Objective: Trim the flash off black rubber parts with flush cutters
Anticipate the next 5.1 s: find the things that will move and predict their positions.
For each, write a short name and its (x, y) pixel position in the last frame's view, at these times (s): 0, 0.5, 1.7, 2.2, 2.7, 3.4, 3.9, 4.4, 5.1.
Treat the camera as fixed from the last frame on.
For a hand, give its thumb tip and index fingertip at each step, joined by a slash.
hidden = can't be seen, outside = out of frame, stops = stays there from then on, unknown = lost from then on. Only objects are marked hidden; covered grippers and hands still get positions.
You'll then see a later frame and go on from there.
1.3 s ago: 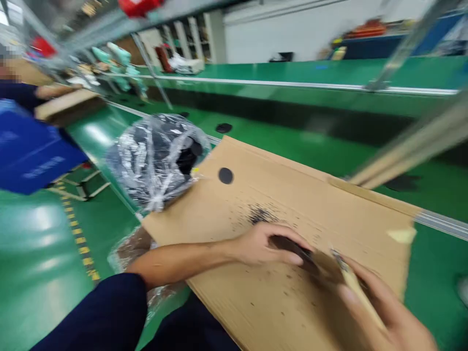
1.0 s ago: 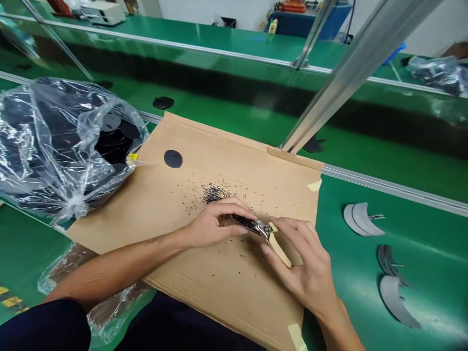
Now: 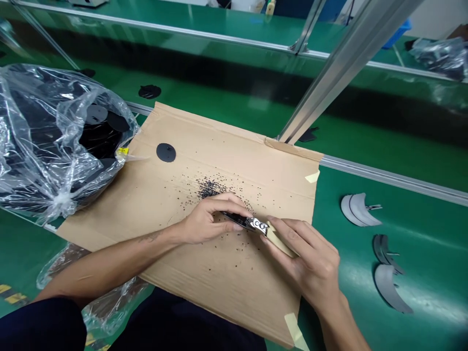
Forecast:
cream-handled flush cutters: (271, 234) (269, 223) (266, 233) (265, 235) (268, 225) (279, 213) (274, 214) (277, 215) (283, 211)
black disc and curved piece assembly: (236, 218) (235, 217) (239, 229) (239, 228) (243, 230) (317, 176) (306, 109) (278, 111) (278, 111)
curved black part with stem: (308, 135) (308, 135) hidden hidden hidden hidden hidden (279, 128) (282, 238)
left hand: (244, 226)/(253, 216) (242, 220)/(254, 206) (242, 228)/(233, 222) (239, 228)/(235, 224) (241, 230)/(257, 221) (222, 161)/(231, 160) (245, 112)/(243, 106) (298, 120)/(292, 115) (254, 237)/(256, 221)
right hand: (268, 232)/(267, 219) (271, 220)/(276, 207) (266, 229)/(266, 218) (267, 233)/(264, 221) (272, 224)/(272, 214) (288, 213)/(289, 207) (270, 217)/(287, 212) (278, 216)/(288, 217) (276, 232)/(265, 220)

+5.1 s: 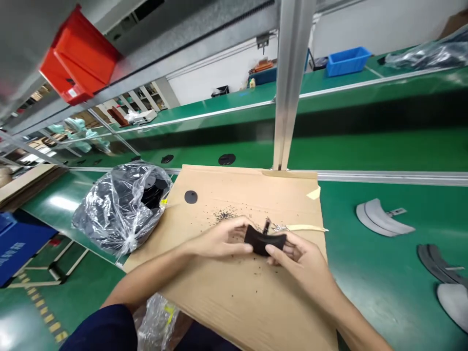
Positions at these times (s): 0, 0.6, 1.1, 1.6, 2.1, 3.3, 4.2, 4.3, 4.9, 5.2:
cream-handled flush cutters: (287, 229) (287, 229) (287, 229) (287, 229) (287, 229) (287, 229) (303, 228) (293, 242) (278, 254) (277, 256)
black oval disc: (191, 197) (192, 199) (203, 197) (247, 227) (239, 234) (229, 242) (226, 225) (224, 224) stops
curved black part with stem: (264, 242) (272, 235) (271, 237) (262, 244) (255, 251) (247, 260) (239, 235) (238, 234) (237, 238) (238, 239)
left hand: (251, 250)/(254, 238) (190, 197)/(189, 199) (199, 189)/(203, 193) (245, 226)/(244, 219) (248, 244)/(249, 232) (251, 265)/(254, 249) (245, 240)/(246, 230) (245, 241)/(246, 230) (242, 243)/(248, 233) (243, 244)/(249, 234)
right hand: (264, 240)/(262, 237) (276, 237)/(274, 235) (278, 235)/(275, 239) unknown

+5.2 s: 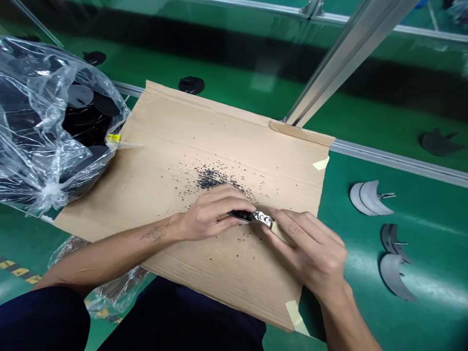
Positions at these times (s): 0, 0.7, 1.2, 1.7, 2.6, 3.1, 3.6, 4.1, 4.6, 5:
cream-handled flush cutters: (273, 226) (276, 215) (276, 214) (284, 216) (263, 226) (269, 225) (284, 207) (286, 209) (284, 203) (284, 200)
black oval disc: (243, 216) (234, 211) (232, 197) (239, 209) (240, 222) (238, 224) (241, 176) (249, 91) stops
curved black part with stem: (241, 214) (234, 210) (232, 196) (238, 207) (239, 225) (237, 229) (250, 177) (249, 91) stops
left hand: (249, 221)/(258, 210) (244, 206)/(261, 198) (239, 198)/(249, 189) (242, 212)/(232, 205) (245, 223)/(233, 215) (243, 225)/(226, 214) (249, 170)/(242, 164) (256, 96)/(253, 88) (176, 108)/(171, 97) (90, 116)/(83, 103)
right hand: (268, 222)/(266, 208) (273, 212)/(275, 199) (274, 212)/(279, 201) (278, 214)/(285, 200) (263, 223)/(264, 211) (269, 222)/(268, 211) (280, 204)/(286, 198) (280, 207)/(290, 203) (279, 206)/(284, 194) (273, 206)/(279, 190)

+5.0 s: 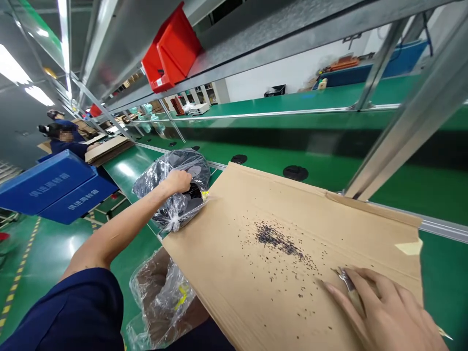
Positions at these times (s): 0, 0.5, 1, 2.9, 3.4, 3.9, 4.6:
cream-handled flush cutters: (351, 288) (353, 291) (356, 296) (353, 292) (356, 297) (352, 293) (352, 295)
bunch of black oval discs: (194, 191) (197, 187) hidden (218, 191) (218, 192) (218, 192) (230, 190)
left hand: (194, 185)/(193, 178) (205, 185)/(204, 178) unknown
right hand: (332, 285)/(339, 270) (336, 287)/(344, 273) (342, 289)/(347, 276) (337, 287)/(342, 273) (343, 291)/(345, 278) (339, 287)/(343, 276) (335, 286)/(341, 272)

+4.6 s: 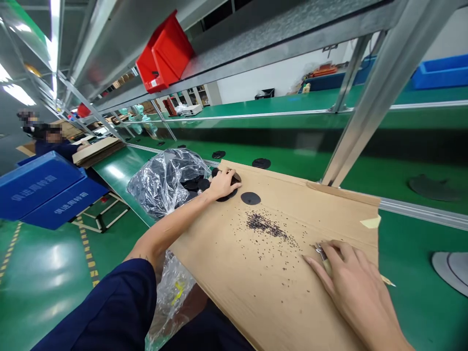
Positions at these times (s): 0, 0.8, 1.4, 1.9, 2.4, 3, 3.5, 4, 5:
cream-handled flush cutters: (325, 259) (324, 259) (325, 258) (326, 257) (325, 260) (325, 262) (325, 267) (331, 272) (331, 272)
black oval disc: hidden hidden hidden hidden hidden (272, 200) (287, 217) (368, 255) (327, 253)
curved black part with stem: (433, 188) (433, 188) (433, 188) (433, 188) (433, 188) (433, 188) (433, 188) (433, 188) (328, 203)
left hand: (238, 184)/(235, 172) (197, 172)/(192, 151) unknown
right hand: (311, 252)/(318, 245) (311, 253)/(318, 245) (309, 251)/(317, 244) (312, 253)/(318, 246) (313, 253)/(317, 249) (315, 257)/(317, 253) (313, 264)/(320, 260) (385, 269)/(391, 259) (341, 265)/(334, 263)

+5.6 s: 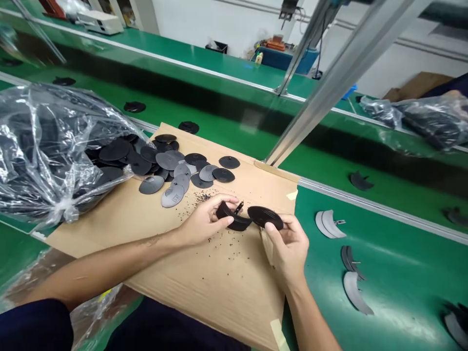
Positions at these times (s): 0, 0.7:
black oval disc: (265, 217) (235, 239)
curved black part with stem: (233, 217) (230, 235)
left hand: (233, 218)/(237, 202) (234, 244)/(247, 231)
right hand: (269, 220)/(270, 222) (244, 239)/(244, 239)

